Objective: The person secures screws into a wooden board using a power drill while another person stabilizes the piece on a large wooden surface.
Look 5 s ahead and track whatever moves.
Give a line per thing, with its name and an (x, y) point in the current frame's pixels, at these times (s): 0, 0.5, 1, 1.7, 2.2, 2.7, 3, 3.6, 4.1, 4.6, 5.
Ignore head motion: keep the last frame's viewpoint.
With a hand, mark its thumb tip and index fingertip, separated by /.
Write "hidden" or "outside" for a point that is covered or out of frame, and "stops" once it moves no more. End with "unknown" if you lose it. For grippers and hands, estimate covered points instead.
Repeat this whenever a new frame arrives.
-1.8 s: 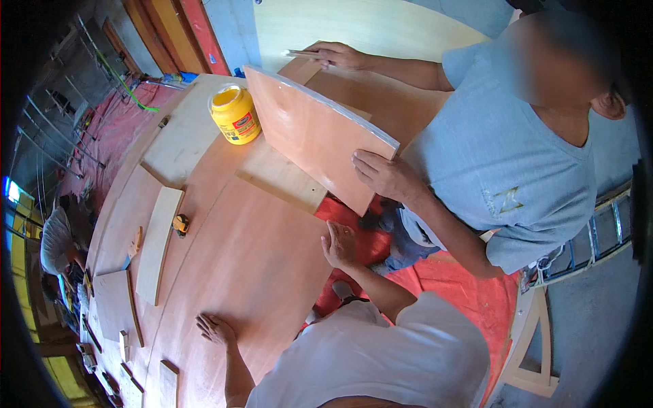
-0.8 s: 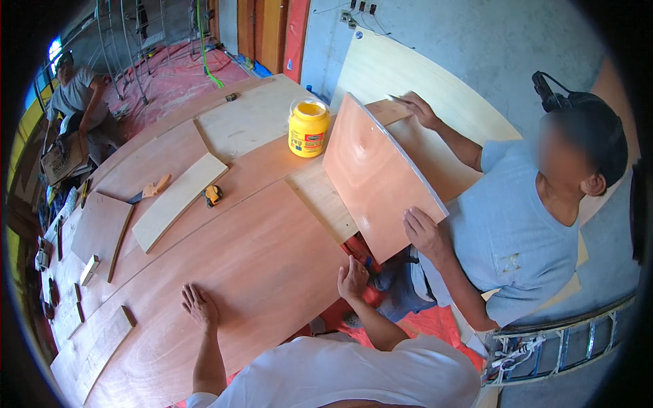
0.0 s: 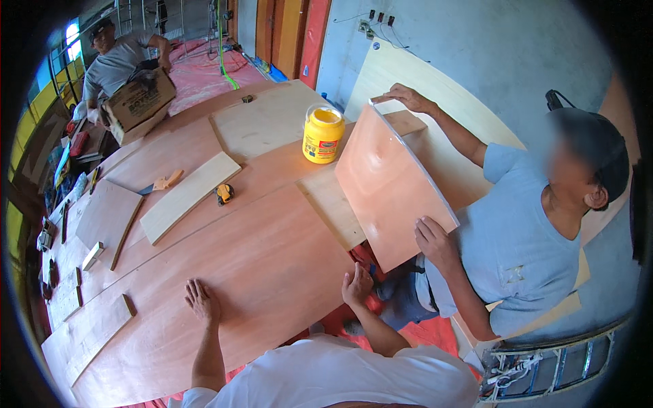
right hand: (347, 272)/(358, 261) (348, 270)/(359, 259) (352, 271)/(362, 260) (353, 270)/(363, 259) (353, 269)/(363, 258) (353, 269)/(363, 258) (353, 269)/(363, 258) (352, 268)/(363, 257) (353, 271)/(365, 259) (362, 298)/(370, 291) (341, 303)/(336, 306)

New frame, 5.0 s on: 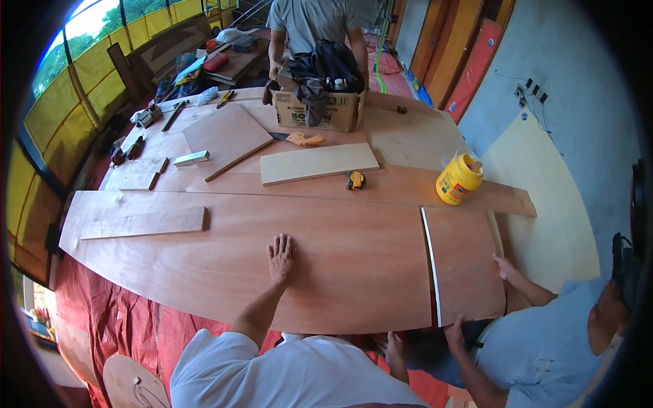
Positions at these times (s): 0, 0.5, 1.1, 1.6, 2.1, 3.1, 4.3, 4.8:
left hand: (294, 247)/(288, 234) (289, 250)/(285, 237) (290, 243)/(285, 231) (293, 249)/(287, 235) (293, 250)/(289, 236) (273, 257)/(273, 250) (262, 258)/(259, 248) (266, 259)/(264, 250)
right hand: (391, 329)/(385, 329) (388, 326)/(381, 326) (450, 312)/(433, 315) (336, 318)/(332, 285) (362, 329)/(371, 313) (428, 297)/(426, 293) (387, 283)/(396, 268) (387, 288)/(397, 271)

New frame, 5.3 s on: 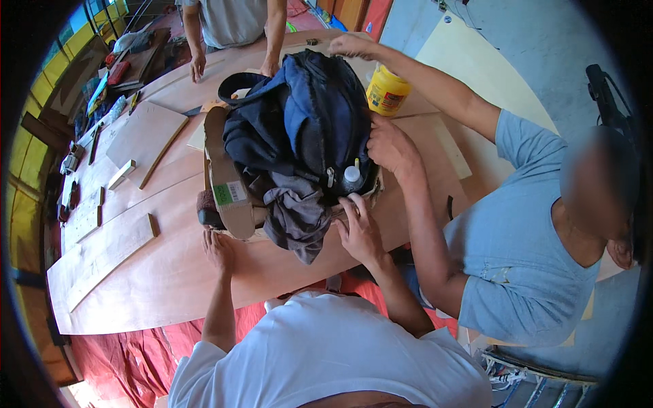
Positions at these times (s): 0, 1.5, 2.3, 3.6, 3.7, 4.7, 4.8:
right hand: (338, 220)/(343, 198) (390, 105)/(396, 94) (335, 255)/(340, 238) (335, 259)/(338, 245) stops

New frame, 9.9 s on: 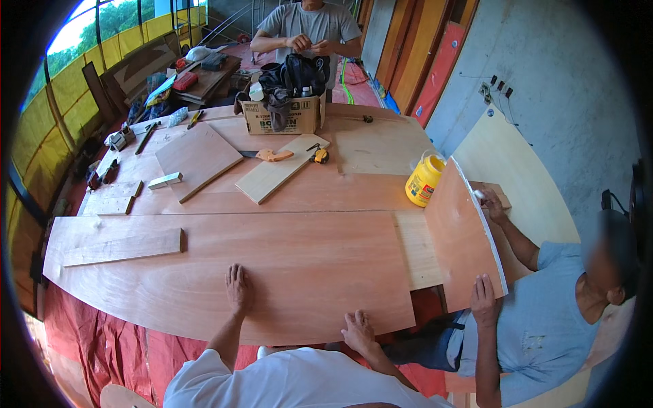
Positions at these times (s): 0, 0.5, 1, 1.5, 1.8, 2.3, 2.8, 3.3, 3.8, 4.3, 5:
left hand: (245, 273)/(239, 264) (245, 272)/(240, 264) (248, 267)/(244, 260) (242, 271)/(237, 264) (242, 273)/(237, 266) (243, 273)/(238, 266) (243, 273)/(238, 266) (244, 274)/(239, 266) (237, 264)/(230, 257) stops
right hand: (343, 330)/(349, 313) (344, 329)/(349, 313) (343, 325)/(349, 317) (339, 329)/(348, 315) (340, 330)/(351, 316) (344, 329)/(353, 315) (344, 327)/(352, 315) (345, 327)/(353, 314) (382, 325)/(396, 311) stops

